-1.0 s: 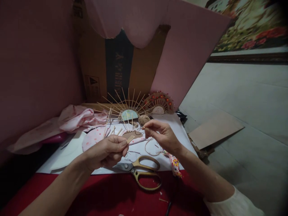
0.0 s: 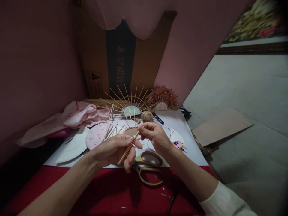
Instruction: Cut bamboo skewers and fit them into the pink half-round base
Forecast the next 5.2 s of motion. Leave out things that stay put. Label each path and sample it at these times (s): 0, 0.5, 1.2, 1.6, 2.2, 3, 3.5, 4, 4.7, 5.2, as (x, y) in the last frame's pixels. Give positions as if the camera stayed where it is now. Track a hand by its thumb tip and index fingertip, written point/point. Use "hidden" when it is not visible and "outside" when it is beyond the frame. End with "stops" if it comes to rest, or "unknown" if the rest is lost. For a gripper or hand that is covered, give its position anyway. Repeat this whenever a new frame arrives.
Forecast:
bunch of short bamboo sticks: (129, 148) (134, 138) (133, 135) (138, 134) (136, 137) (124, 135) stops
long bamboo skewer: (109, 119) (109, 119) (109, 119) (109, 119) (109, 119) (109, 119) (113, 116) (113, 117) (131, 164) (170, 126)
short bamboo stick: hidden hidden hidden hidden hidden (149, 144) (149, 144) (150, 145) (153, 140) (157, 139)
left hand: (134, 139)/(141, 147) (131, 131)/(140, 135) (130, 129)/(138, 133) (137, 136)/(139, 141) (139, 140)/(137, 144) (114, 128)/(111, 134) (107, 128)/(105, 132) (108, 121)/(105, 128) (134, 146)/(127, 151) (133, 134)/(132, 140)
right hand: (139, 128)/(139, 131) (145, 124)/(146, 127) (132, 132)/(135, 139) (136, 128)/(139, 135) (136, 129)/(139, 137) (149, 136)/(150, 143) (149, 136)/(150, 144) (149, 137)/(150, 145) (153, 139)/(149, 138) (157, 134)/(156, 139)

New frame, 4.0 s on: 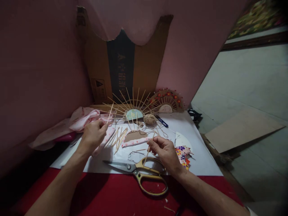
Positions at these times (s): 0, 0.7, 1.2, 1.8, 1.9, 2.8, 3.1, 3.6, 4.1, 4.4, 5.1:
long bamboo skewer: (108, 120) (109, 170) (162, 129) (165, 123) (166, 122) (179, 102) (179, 94) (161, 90) (150, 128) (149, 130) (131, 138)
short bamboo stick: (149, 149) (153, 144) (156, 143) (154, 142) (153, 143) (154, 141) (153, 141) (150, 141) (148, 145) (149, 145) (139, 161)
left hand: (109, 125)/(106, 131) (131, 149)/(124, 154) (130, 137)/(129, 143) (148, 159)/(147, 156) (148, 158)/(147, 155) (138, 140)/(148, 149) (137, 141)/(147, 148) (137, 139)/(147, 149) (143, 165)/(150, 161) (146, 158)/(150, 164) (141, 146)/(144, 146)
right hand: (148, 140)/(150, 149) (152, 143)/(148, 142) (156, 137)/(155, 142) (155, 134)/(156, 141) (154, 134)/(156, 140) (151, 141)/(153, 144) (148, 145)/(150, 149) (146, 148)/(145, 152) (147, 139)/(150, 147) (145, 141)/(149, 149) (134, 164)/(140, 170)

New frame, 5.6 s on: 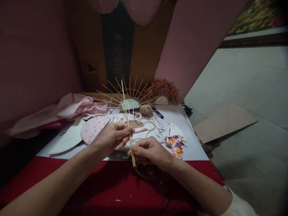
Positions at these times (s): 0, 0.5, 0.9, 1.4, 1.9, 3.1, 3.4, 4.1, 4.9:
gold-handled scissors: (140, 169) (140, 169) (140, 169) (140, 169) (140, 169) (140, 169) (140, 169) (139, 153) (160, 139)
long bamboo skewer: (128, 121) (125, 119) (126, 117) (122, 117) (121, 118) (125, 106) (127, 105) (138, 100) (149, 109)
short bamboo stick: (131, 147) (130, 141) (130, 141) (127, 138) (128, 136) (129, 131) (129, 131) (129, 117) (133, 125)
left hand: (136, 129)/(133, 135) (134, 126)/(132, 129) (134, 126)/(134, 132) (130, 124)/(131, 128) (127, 124)/(129, 126) (133, 124)/(135, 128) (133, 124)/(134, 129) (129, 121)/(129, 128) (133, 128)/(131, 137)
right hand: (130, 148)/(129, 158) (130, 149)/(129, 155) (130, 150)/(130, 157) (131, 146)/(129, 155) (131, 152)/(129, 148) (128, 149)/(128, 159) (127, 147)/(128, 158) (159, 161)/(148, 147) (157, 150)/(154, 146)

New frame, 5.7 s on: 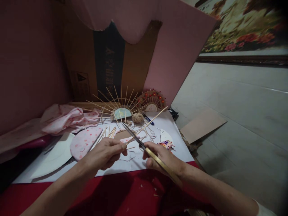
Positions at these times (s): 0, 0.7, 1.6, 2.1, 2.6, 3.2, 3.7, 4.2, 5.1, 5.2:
gold-handled scissors: (148, 151) (143, 155) (143, 155) (137, 161) (137, 159) (134, 161) (134, 160) (128, 168) stops
long bamboo skewer: (144, 128) (140, 129) (139, 127) (135, 129) (135, 130) (133, 131) hidden hidden (99, 126) (99, 128)
short bamboo stick: (128, 142) (124, 143) (123, 140) (115, 142) (114, 145) (114, 145) (117, 154) (91, 112) (71, 128) (73, 128)
left hand: (128, 144)/(126, 155) (123, 145)/(120, 154) (123, 142)/(120, 150) (116, 143)/(111, 155) (112, 146)/(108, 157) (114, 148)/(106, 161) (118, 156)/(109, 168) (96, 114)/(98, 120) (75, 119)/(79, 121) (76, 120)/(80, 121)
right hand: (143, 163)/(143, 156) (135, 163)/(138, 162) (135, 164)/(138, 162) (126, 167)/(132, 167) (138, 171)/(129, 164) (126, 170)/(128, 166) (126, 171)/(135, 167) (132, 188)/(132, 165) (95, 136)/(98, 137) (94, 135)/(98, 136)

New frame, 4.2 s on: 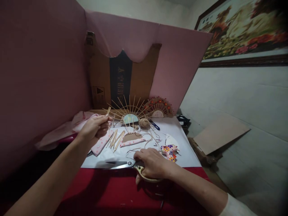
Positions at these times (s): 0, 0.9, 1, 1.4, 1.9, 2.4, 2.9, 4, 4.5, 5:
long bamboo skewer: hidden (111, 128) (111, 130) (107, 133) (136, 136) (137, 135) (131, 128) (129, 128) (130, 129) (130, 130)
short bamboo stick: (107, 115) (93, 127) (94, 127) (95, 129) (130, 133) (137, 138) (133, 132) stops
left hand: (110, 117)/(111, 121) (96, 121)/(98, 122) (97, 121)/(99, 122) (97, 121)/(98, 122) (132, 128)/(132, 128) (141, 133)/(140, 135) (136, 130)/(136, 133) (135, 130)/(134, 132) (135, 132)/(134, 135) (134, 129)/(136, 131)
right hand: (136, 180)/(137, 161) (109, 136)/(110, 137) (108, 135)/(111, 136) (107, 137)/(108, 137) (134, 136)/(137, 141) (139, 138)/(140, 145) (145, 133)/(136, 141) (141, 135)/(134, 146) (135, 145)/(134, 153) (134, 146)/(132, 156)

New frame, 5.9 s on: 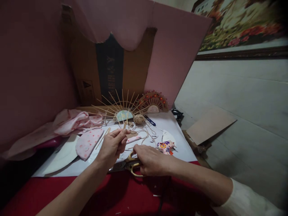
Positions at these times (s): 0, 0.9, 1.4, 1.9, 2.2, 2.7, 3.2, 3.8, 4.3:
gold-handled scissors: (130, 166) (155, 155) (144, 159) (139, 159) (139, 159) (139, 159) (138, 156) stops
long bamboo skewer: (126, 124) (130, 132) (128, 140) (125, 139) (124, 140) (124, 139) (124, 138) (124, 136) (125, 132)
short bamboo stick: (124, 128) (126, 138) (123, 146) (119, 146) (118, 146) (119, 144) (119, 142) (119, 140) (120, 136)
left hand: (128, 129)/(130, 133) (127, 142)/(126, 151) (124, 147)/(122, 160) (120, 147)/(117, 160) (121, 146)/(117, 160) (122, 145)/(117, 158) (122, 143)/(118, 156) (121, 142)/(116, 154) (120, 137)/(116, 149)
right hand: (140, 169)/(135, 158) (156, 166)/(150, 159) (141, 172)/(139, 163) (132, 171)/(134, 163) (132, 172)/(131, 161) (133, 169)/(132, 162) (130, 165)/(130, 159) (126, 171)/(131, 159) (123, 169)/(131, 157)

